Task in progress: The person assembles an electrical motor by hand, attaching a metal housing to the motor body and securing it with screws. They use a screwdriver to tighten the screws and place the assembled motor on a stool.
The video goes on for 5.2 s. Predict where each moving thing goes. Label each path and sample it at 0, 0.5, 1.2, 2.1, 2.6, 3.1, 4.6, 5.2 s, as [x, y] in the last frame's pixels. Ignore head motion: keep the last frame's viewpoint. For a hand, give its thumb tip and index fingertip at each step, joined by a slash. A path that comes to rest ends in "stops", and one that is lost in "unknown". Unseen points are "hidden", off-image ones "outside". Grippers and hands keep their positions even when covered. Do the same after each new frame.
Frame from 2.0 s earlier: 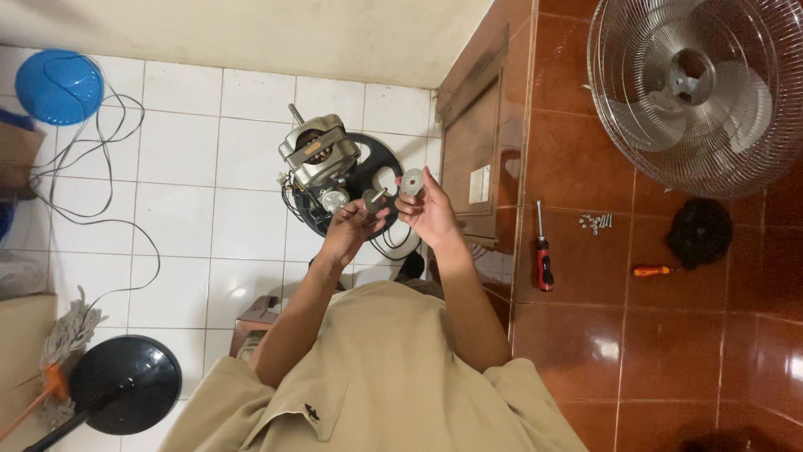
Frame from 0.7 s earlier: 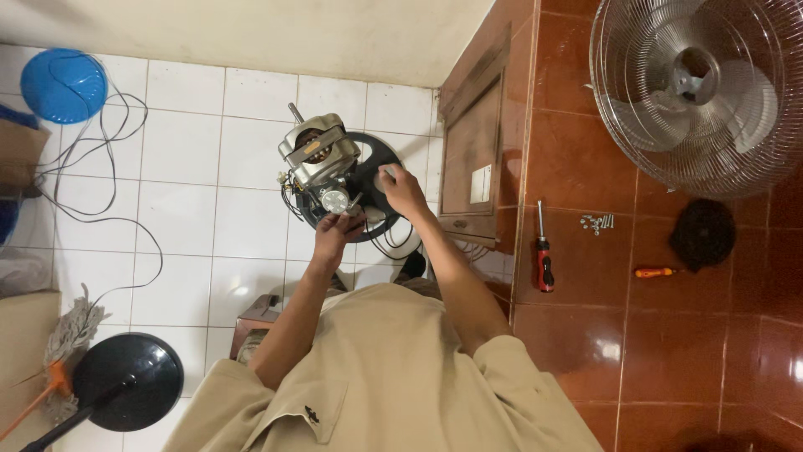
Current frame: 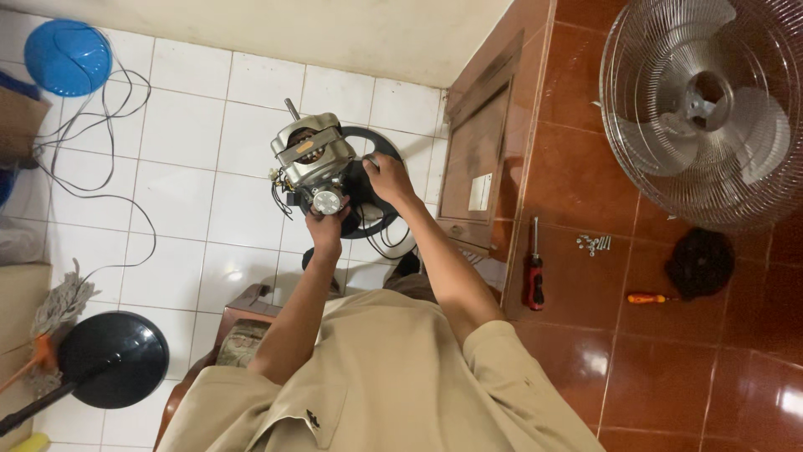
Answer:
left hand: [335, 202]/[334, 193] [338, 202]/[334, 194] [338, 176]/[338, 177] [347, 177]/[343, 173] [334, 175]/[332, 174] [340, 181]/[335, 178] [352, 179]/[337, 175] [349, 176]/[339, 173]
right hand: [365, 159]/[371, 156] [356, 158]/[358, 158] [352, 159]/[351, 158] [365, 160]/[361, 161] [354, 157]/[351, 156] [354, 157]/[355, 160] [366, 172]/[374, 180] [370, 174]/[377, 183]

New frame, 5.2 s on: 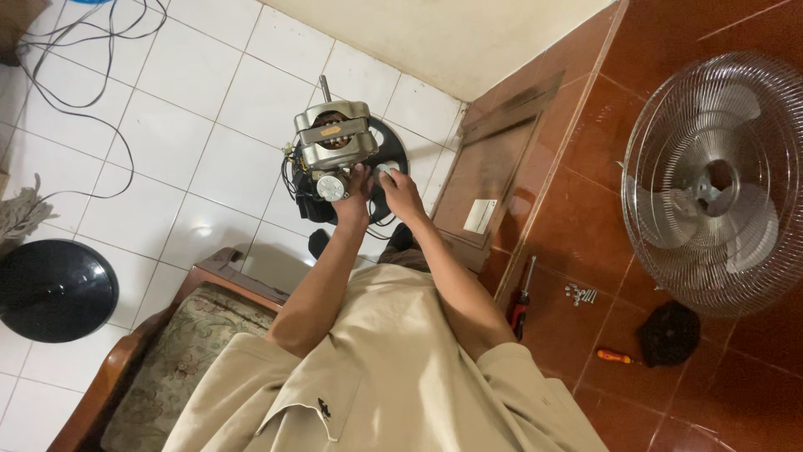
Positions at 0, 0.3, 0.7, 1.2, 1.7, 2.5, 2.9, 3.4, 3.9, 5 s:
metal electric fan motor: [334, 141] [332, 140] [330, 140] [322, 140] [318, 137] [320, 135] stops
round grey metal disc: [384, 172] [386, 171] [387, 168] [380, 151] [367, 135] [363, 136] hidden hidden hidden hidden
right hand: [382, 174]/[386, 184] [384, 175]/[390, 185] [385, 169]/[385, 177] [379, 149]/[377, 158] [376, 134]/[370, 139] [359, 136]/[354, 137] [361, 137]/[358, 139] [360, 138]/[357, 141] [369, 140]/[366, 146] [361, 142]/[365, 144]

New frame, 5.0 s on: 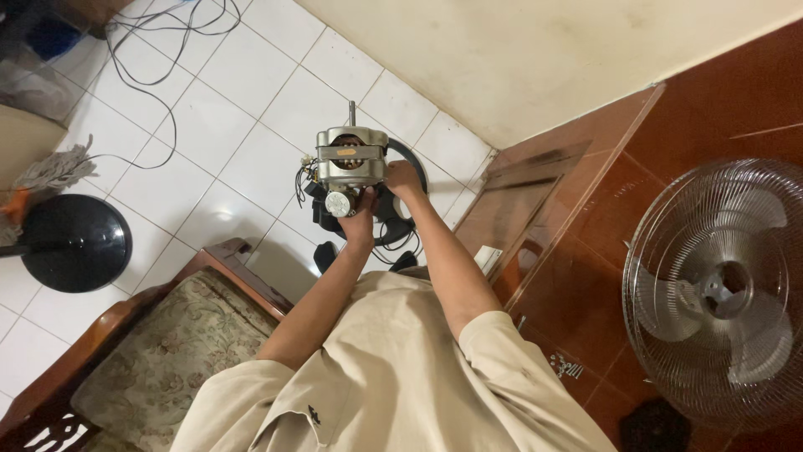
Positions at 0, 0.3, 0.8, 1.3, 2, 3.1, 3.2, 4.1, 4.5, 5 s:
metal electric fan motor: [350, 159] [352, 160] [357, 163] [362, 167] [378, 179] [388, 189] [389, 191] [375, 184] [372, 180] [370, 177]
left hand: [370, 192]/[360, 185] [370, 192]/[358, 184] [373, 193]/[361, 184] [380, 196]/[371, 190] [372, 204]/[372, 198] [370, 218]/[369, 202] [368, 219]/[370, 202] [372, 214]/[364, 205] [369, 209]/[360, 199] [376, 208]/[364, 200]
right hand: [384, 172]/[387, 175] [385, 177]/[388, 179] [376, 170]/[378, 166] [394, 175]/[390, 178] [395, 196]/[396, 201] [389, 217]/[385, 221] [394, 215]/[394, 214] [383, 222]/[416, 172] [381, 217]/[414, 167] [376, 215]/[414, 168]

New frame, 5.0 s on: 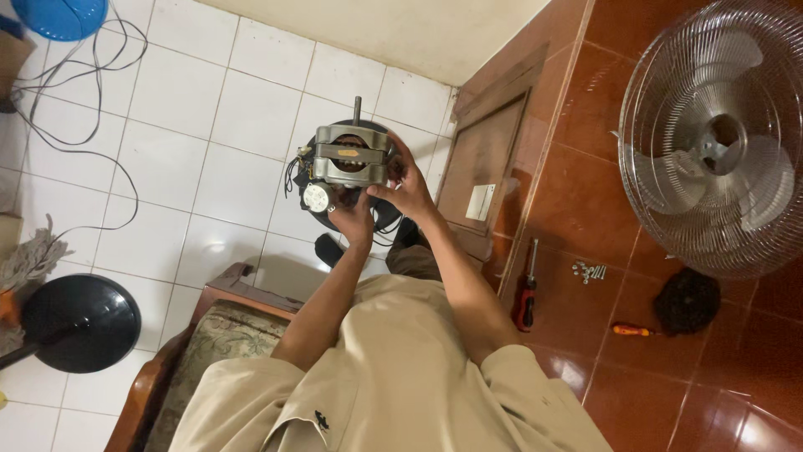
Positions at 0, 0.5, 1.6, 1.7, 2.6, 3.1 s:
left hand: [366, 188]/[351, 185] [362, 191]/[349, 187] [366, 191]/[354, 184] [368, 191]/[357, 184] [345, 184]/[347, 177] [352, 186]/[350, 175]
right hand: [368, 192]/[390, 134] [393, 203]/[382, 198] [377, 182]/[378, 180] stops

